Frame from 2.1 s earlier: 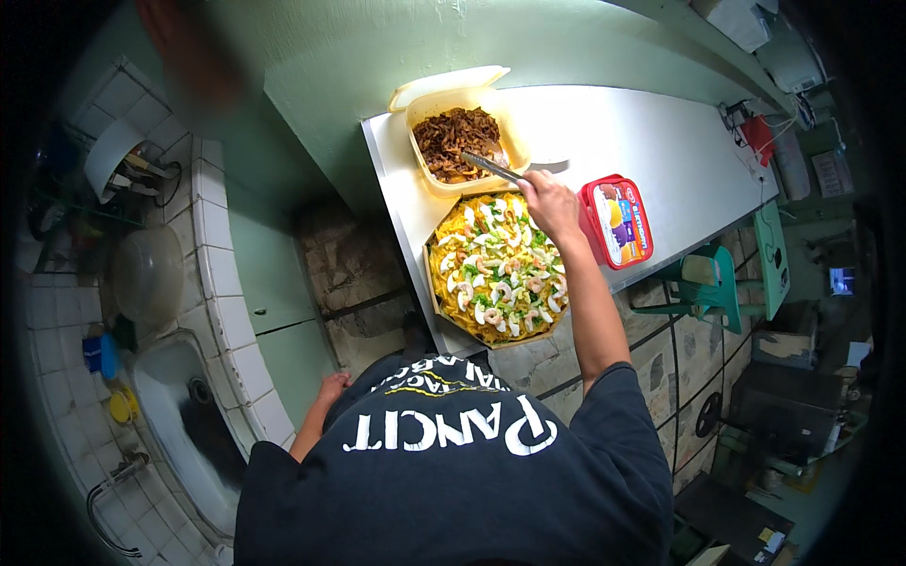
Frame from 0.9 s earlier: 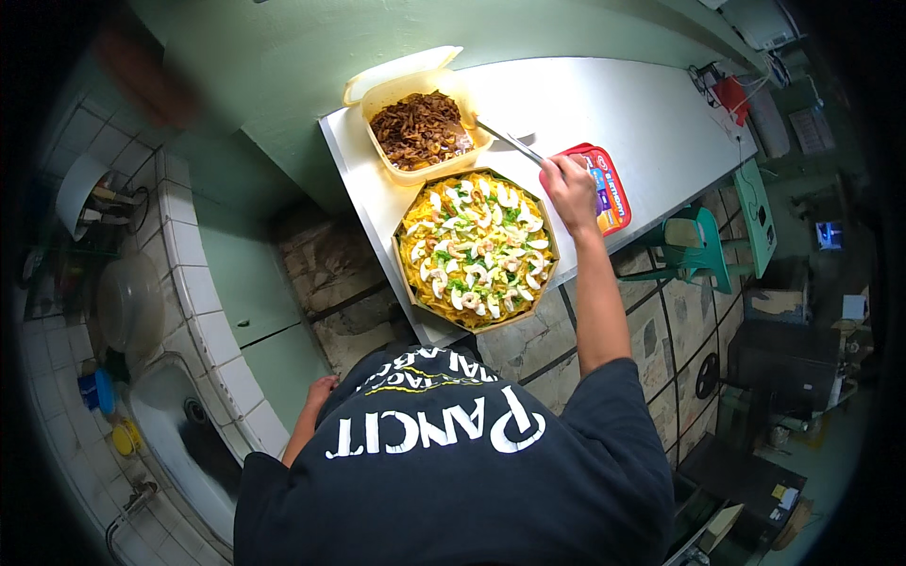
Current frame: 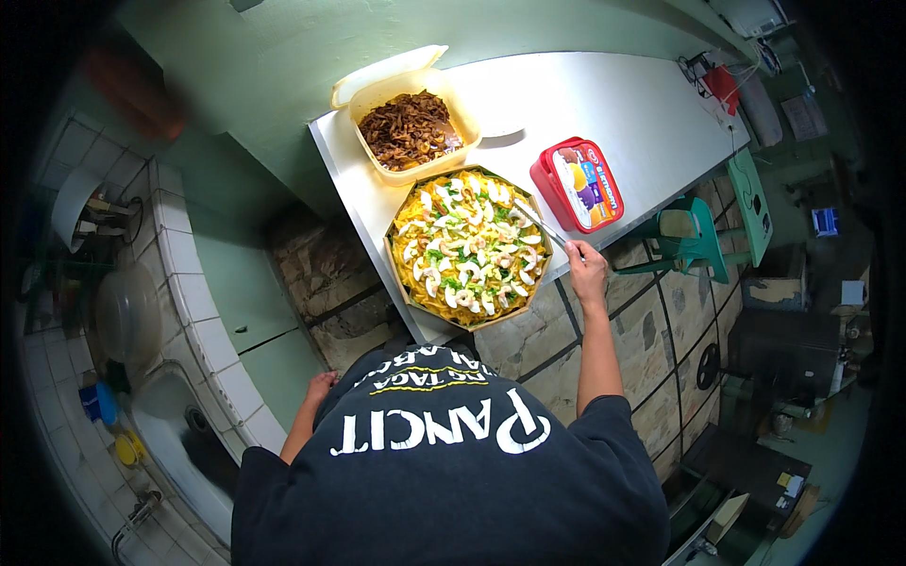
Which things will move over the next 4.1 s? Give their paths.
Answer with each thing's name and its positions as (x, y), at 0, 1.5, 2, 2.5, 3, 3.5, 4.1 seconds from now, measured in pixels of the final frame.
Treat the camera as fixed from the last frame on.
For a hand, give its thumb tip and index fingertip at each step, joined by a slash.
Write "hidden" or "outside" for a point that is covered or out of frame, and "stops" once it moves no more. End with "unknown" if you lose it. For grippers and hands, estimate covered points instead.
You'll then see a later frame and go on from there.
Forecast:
metal tongs: (544, 228) (416, 115) (431, 90) (447, 92) (500, 272) (508, 255) (451, 120)
left hand: (332, 371)/(337, 371) (347, 407)/(346, 401) (346, 402)/(344, 400) (342, 403)/(344, 405) (339, 385)/(340, 383) (334, 378)/(337, 377) (339, 390)/(343, 391)
right hand: (571, 243)/(570, 244) (431, 122)/(438, 122) (447, 95)/(447, 89) (476, 99)/(481, 96) (541, 281)/(538, 275) (545, 270)/(543, 264) (469, 130)/(474, 120)

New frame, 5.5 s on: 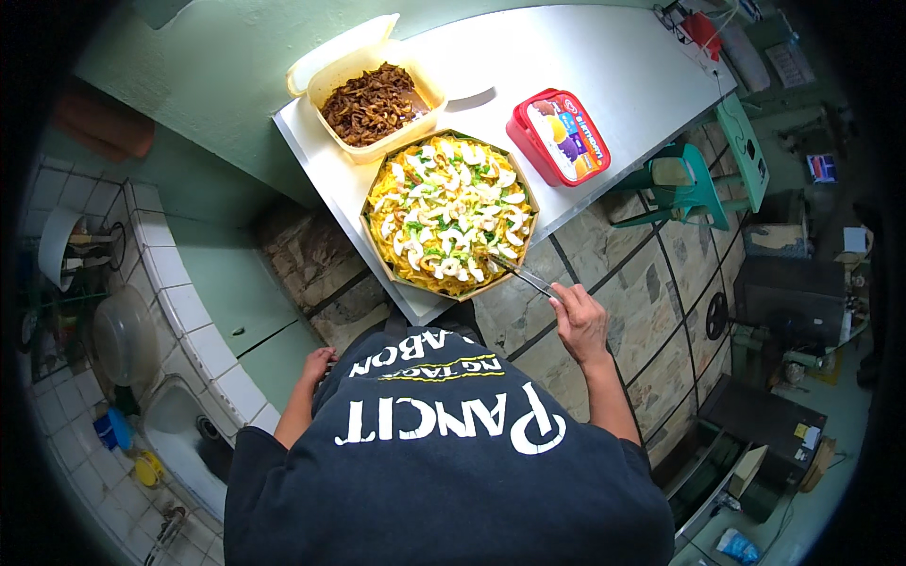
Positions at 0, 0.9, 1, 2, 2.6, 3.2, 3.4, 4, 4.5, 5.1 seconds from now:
metal tongs: (524, 276) (524, 271) (524, 271) (406, 107) (489, 163) (481, 112) (435, 99) (465, 148) (478, 189) (483, 193)
left hand: (331, 349)/(335, 349) (334, 356)/(339, 356) (334, 357)/(339, 358) (336, 369)/(340, 369) (346, 374)/(347, 372) (336, 360)/(340, 361) (340, 367)/(342, 366) (344, 377)/(344, 376) (334, 360)/(338, 360) (340, 364)/(344, 367)
right hand: (554, 302)/(556, 287) (558, 290)/(560, 281) (556, 290)/(558, 281) (436, 112)/(444, 112) (526, 166)/(528, 167) (519, 125)/(521, 123) (456, 97)/(468, 97) (509, 161)/(509, 160) (514, 203)/(516, 199) (521, 201)/(519, 194)

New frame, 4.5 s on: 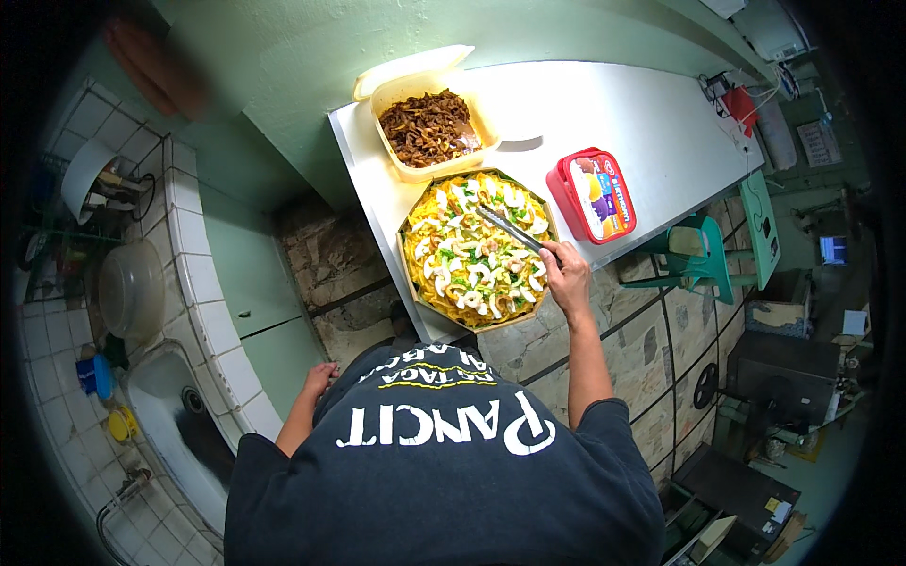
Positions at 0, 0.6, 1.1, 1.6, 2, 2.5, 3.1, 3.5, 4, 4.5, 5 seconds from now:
metal tongs: (512, 231) (518, 236) (446, 131) (424, 113) (428, 107) (505, 261) (495, 132) (481, 108) (524, 279) (544, 280) (447, 117)
left hand: (333, 364)/(337, 364) (337, 369)/(341, 373) (340, 369)/(343, 368) (340, 392)/(339, 388) (337, 375)/(340, 373) (335, 378)/(337, 376) (336, 370)/(339, 369) (333, 394)/(337, 392) (335, 369)/(337, 367) (332, 361)/(335, 361) (342, 373)/(344, 370)
right hand: (544, 251)/(546, 247) (551, 250)/(550, 244) (467, 137)/(476, 137) (444, 112)/(445, 113) (453, 110)/(460, 113) (539, 276)/(539, 273) (521, 149)/(525, 147) (503, 113)/(511, 113) (555, 303)/(558, 292) (566, 305)/(570, 295) (466, 126)/(473, 123)

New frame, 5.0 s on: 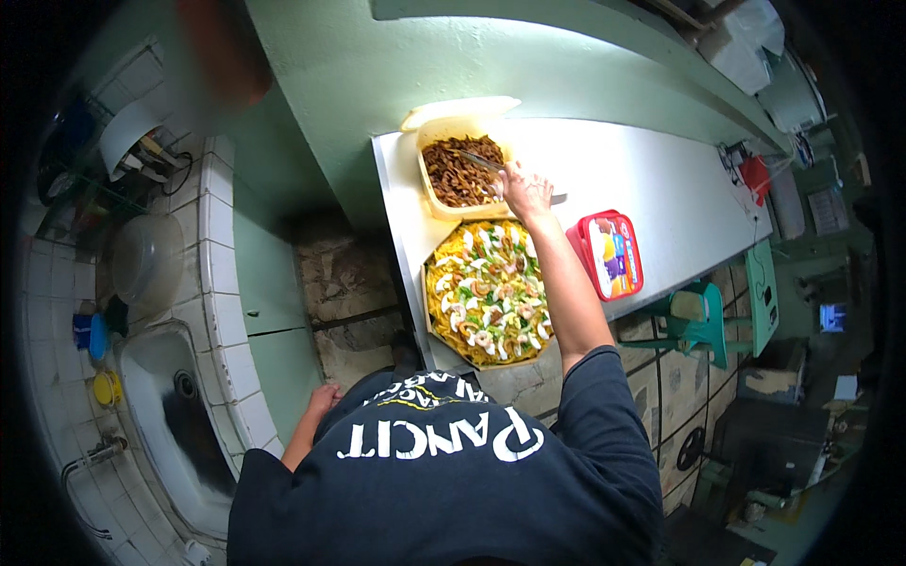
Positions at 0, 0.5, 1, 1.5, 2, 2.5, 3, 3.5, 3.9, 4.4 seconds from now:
metal tongs: (484, 163) (495, 158) (564, 335) (573, 300) (467, 180) (521, 165) (497, 156) (579, 247) (561, 313) (565, 313)
left hand: (338, 389)/(341, 387) (335, 408)/(333, 403) (334, 376)/(336, 376) (333, 376)/(334, 381) (337, 389)/(337, 390) (339, 393)/(339, 394) (334, 388)/(337, 390) (337, 382)/(338, 378) (337, 368)/(338, 370) (335, 376)/(338, 379)
right hand: (500, 174)/(507, 173) (523, 170)/(526, 170) (594, 349)/(596, 348) (606, 317)/(606, 317) (490, 185)/(499, 183) (542, 173)/(548, 174) (521, 167)/(528, 171) (609, 273)/(608, 273) (582, 337)/(583, 338) (588, 333)/(588, 334)

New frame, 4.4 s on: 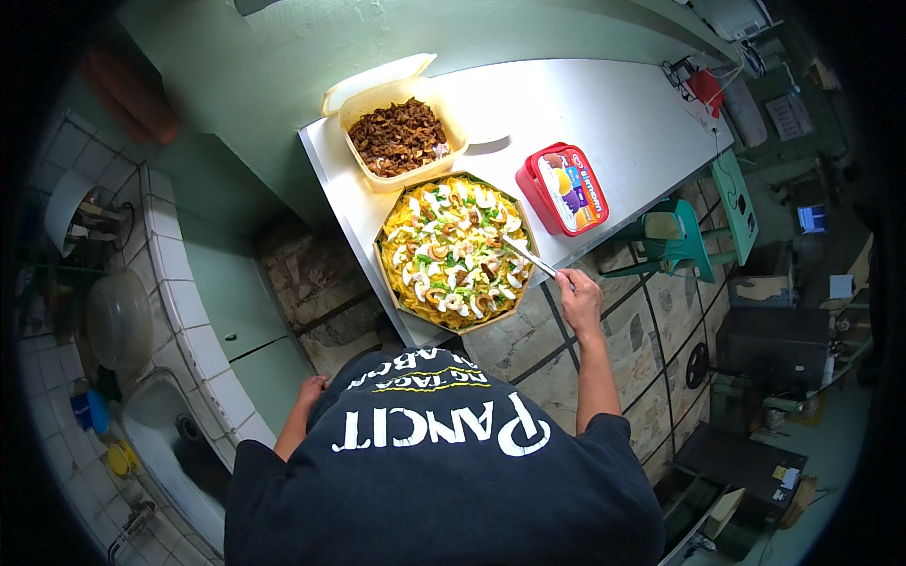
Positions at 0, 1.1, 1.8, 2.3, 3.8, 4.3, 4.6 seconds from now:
metal tongs: (532, 258) (518, 257) (540, 259) (538, 233) (534, 204) (551, 265) (532, 263)
right hand: (560, 273)/(561, 273) (551, 274)/(552, 273) (568, 273)/(570, 274) (571, 248)/(569, 247) (569, 227)/(567, 225) (579, 291)/(577, 289) (564, 285)/(561, 284)

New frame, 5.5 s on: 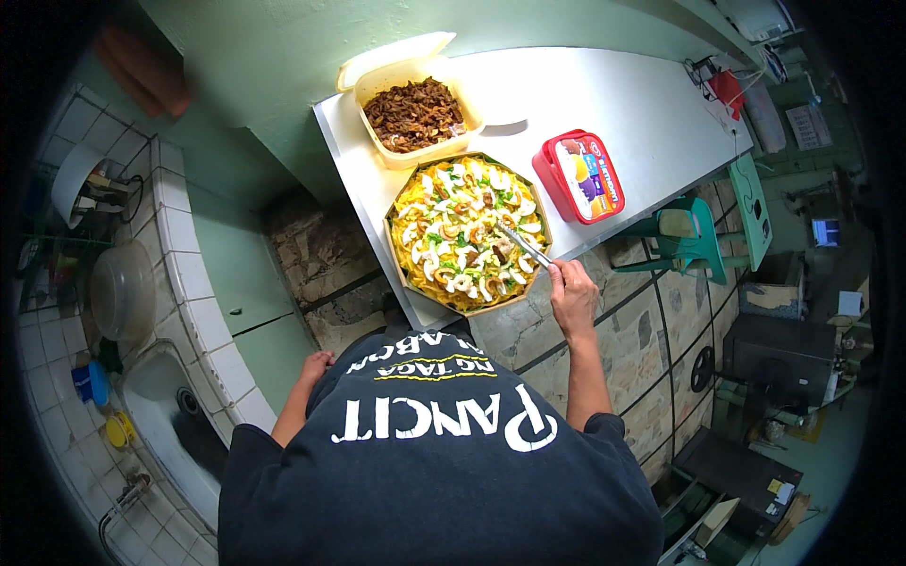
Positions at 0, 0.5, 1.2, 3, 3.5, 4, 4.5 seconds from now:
metal tongs: (527, 248) (523, 245) (511, 255) (429, 102) (436, 92) (422, 102) (468, 107)
left hand: (329, 352)/(333, 352) (330, 353)/(333, 355) (331, 353)/(334, 355) (336, 371)/(339, 369) (338, 385)/(337, 382) (335, 347)/(340, 346) (340, 396)/(337, 390)
right hand: (553, 265)/(554, 264) (551, 266)/(552, 264) (539, 271)/(541, 267) (446, 108)/(456, 105) (469, 99)/(473, 101) (440, 104)/(449, 104) (500, 121)/(500, 119)

